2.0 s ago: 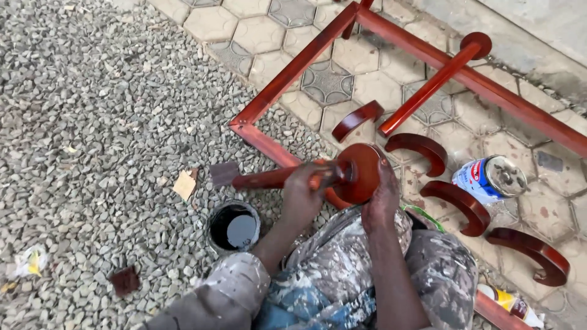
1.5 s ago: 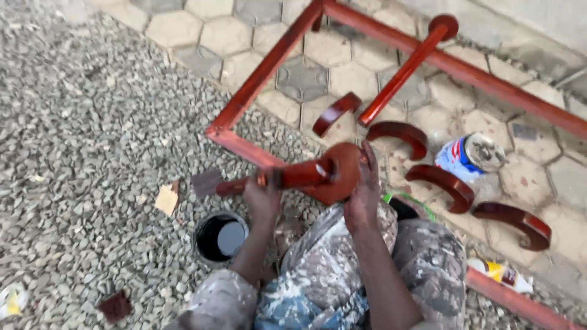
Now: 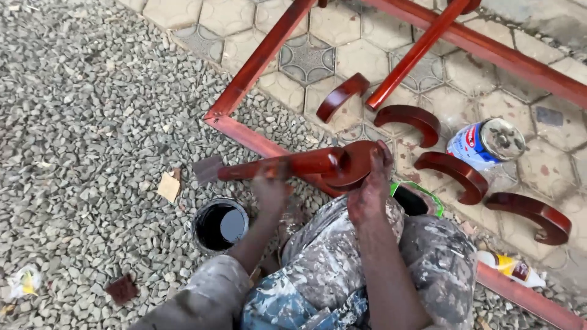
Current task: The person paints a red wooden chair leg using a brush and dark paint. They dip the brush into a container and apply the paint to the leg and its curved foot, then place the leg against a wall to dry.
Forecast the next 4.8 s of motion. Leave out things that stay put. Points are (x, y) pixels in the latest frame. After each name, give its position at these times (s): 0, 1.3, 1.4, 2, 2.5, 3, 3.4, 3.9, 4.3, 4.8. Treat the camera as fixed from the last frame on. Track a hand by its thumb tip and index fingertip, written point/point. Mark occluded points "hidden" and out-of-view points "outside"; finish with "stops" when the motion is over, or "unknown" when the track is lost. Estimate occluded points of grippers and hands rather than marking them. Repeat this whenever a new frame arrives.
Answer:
red wooden chair leg with round disc end: (305, 164) (286, 169) (290, 166) (296, 162) (294, 163) (302, 159) (291, 167) (284, 172) (287, 166) (280, 170)
orange paint-stained applicator pad: (275, 171) (214, 216) (223, 225) (233, 222) (238, 232) (289, 192) (334, 169) (330, 138) (297, 188) (308, 176)
left hand: (280, 161)/(279, 169) (224, 212)/(212, 205) (235, 225)/(217, 214) (231, 227)/(228, 230) (233, 244)/(226, 242) (297, 185)/(298, 170) (350, 174)/(351, 165) (346, 138)/(341, 138) (312, 185)/(308, 187) (322, 180)/(322, 182)
right hand: (377, 149)/(381, 143) (366, 152)/(356, 140) (372, 155)/(361, 143) (380, 149)/(364, 141) (378, 151)/(360, 146) (382, 138)/(354, 137) (376, 145)/(354, 141) (372, 148)/(346, 145) (371, 144)/(349, 141) (368, 144)/(345, 141)

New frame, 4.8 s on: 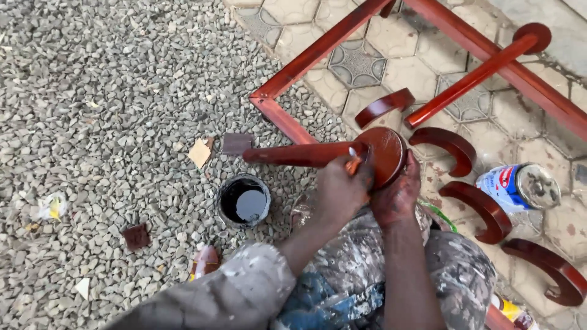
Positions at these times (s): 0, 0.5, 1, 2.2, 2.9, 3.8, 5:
red wooden chair leg with round disc end: (325, 155) (338, 156) (347, 151) (353, 188) (335, 141) (331, 149) (333, 149)
orange paint-stained applicator pad: (355, 165) (370, 103) (358, 117) hidden (378, 166) (317, 184) (337, 179)
left hand: (369, 170)/(366, 173) (374, 109)/(376, 101) (351, 126)/(353, 128) (410, 150)/(413, 153) (366, 177)/(373, 178) (316, 167)/(315, 177) (342, 174)/(343, 175)
right hand: (418, 149)/(394, 142) (419, 152)/(395, 144) (425, 147)/(397, 144) (405, 163)/(387, 151) (389, 157)/(377, 146) (432, 169)/(398, 147) (438, 162)/(393, 148)

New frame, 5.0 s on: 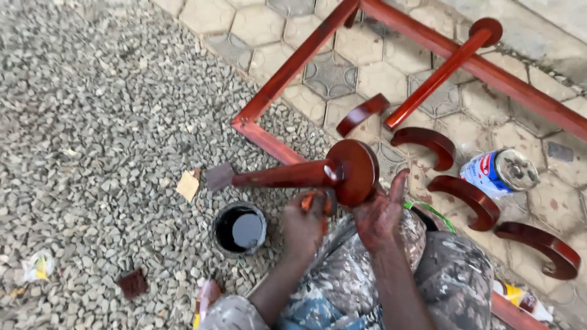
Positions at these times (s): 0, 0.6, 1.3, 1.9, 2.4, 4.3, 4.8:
red wooden chair leg with round disc end: (308, 174) (329, 180) (311, 178) (305, 174) (284, 177) (309, 165) (313, 162)
orange paint-stained applicator pad: (317, 204) (348, 123) (341, 130) (301, 146) (345, 161) hidden hidden
left hand: (321, 198)/(322, 199) (357, 127)/(350, 122) (341, 136)/(344, 134) (305, 138)/(303, 144) (337, 168)/(334, 169) (232, 238)/(231, 237) (244, 243)/(240, 248)
right hand: (410, 176)/(366, 166) (418, 174)/(363, 162) (413, 181)/(362, 166) (411, 191)/(363, 170) (407, 185)/(362, 168) (385, 170)/(379, 159) (393, 166)/(370, 151)

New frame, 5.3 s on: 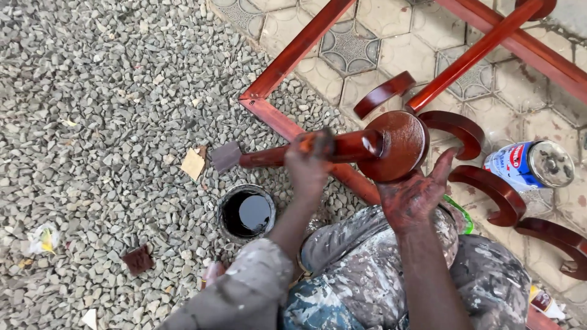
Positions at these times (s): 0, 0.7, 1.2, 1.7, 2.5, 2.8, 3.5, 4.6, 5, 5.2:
red wooden chair leg with round disc end: (341, 148) (328, 162) (310, 157) (319, 156) (345, 149) (343, 157) (352, 165) (334, 143) (334, 143) (352, 153)
orange paint-stained applicator pad: (316, 145) (342, 134) (366, 152) (252, 156) (337, 165) (288, 159) (380, 131) (270, 163) (345, 150) (370, 108)
left hand: (318, 138)/(316, 138) (344, 136)/(342, 135) (363, 160)/(367, 150) (263, 150)/(261, 152) (334, 171)/(337, 155) (292, 158)/(301, 152) (382, 135)/(379, 135) (279, 177)/(284, 172) (350, 166)/(354, 148) (373, 118)/(365, 115)
right hand: (460, 157)/(409, 139) (454, 166)/(413, 146) (449, 163)/(402, 144) (425, 155)/(387, 151) (466, 155)/(426, 140) (463, 161)/(417, 150) (464, 165)/(416, 145) (453, 153)/(400, 131) (455, 147)/(392, 128) (456, 150)/(406, 131)

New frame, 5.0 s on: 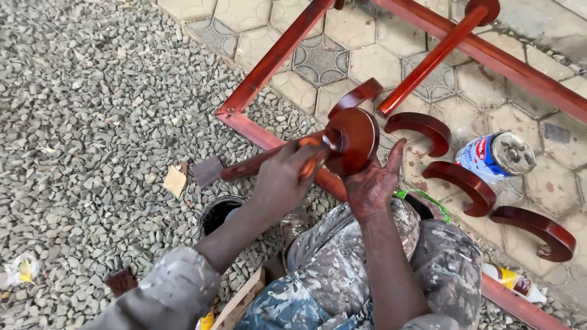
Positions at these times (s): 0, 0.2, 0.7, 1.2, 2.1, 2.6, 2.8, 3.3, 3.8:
red wooden chair leg with round disc end: (301, 148) (318, 156) (350, 153) (316, 163) (291, 168) (308, 165) (316, 168) (315, 158) (312, 163)
orange paint-stained applicator pad: (311, 154) (333, 114) (334, 119) (334, 124) (351, 146) (313, 185) (317, 138) (311, 129) (336, 114)
left hand: (317, 169)/(319, 152) (336, 123)/(329, 121) (333, 155)/(330, 157) (341, 108)/(329, 125) (352, 147)/(343, 148) (330, 187)/(321, 179) (333, 139)/(329, 129) (310, 131)/(314, 138) (342, 125)/(335, 123)
right hand: (407, 143)/(354, 130) (410, 146)/(366, 132) (407, 149)/(362, 134) (401, 149)/(361, 133) (400, 157)/(358, 142) (416, 160)/(364, 138) (415, 159)/(369, 143) (414, 156)/(379, 135) (410, 152)/(369, 139)

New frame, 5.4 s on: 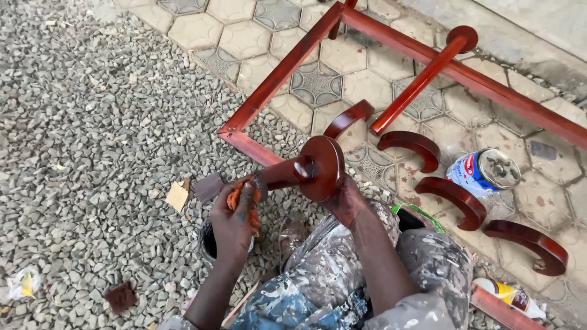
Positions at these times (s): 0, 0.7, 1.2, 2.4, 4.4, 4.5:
red wooden chair leg with round disc end: (286, 173) (273, 158) (206, 91) outside outside outside
orange paint-stained applicator pad: (247, 196) (223, 70) (15, 15) outside outside outside
left hand: (246, 185)/(248, 185) (226, 62)/(227, 52) outside/(26, 37) outside outside outside
right hand: (332, 180)/(322, 172) (274, 121)/(266, 148) (210, 4)/(243, 73) outside outside outside

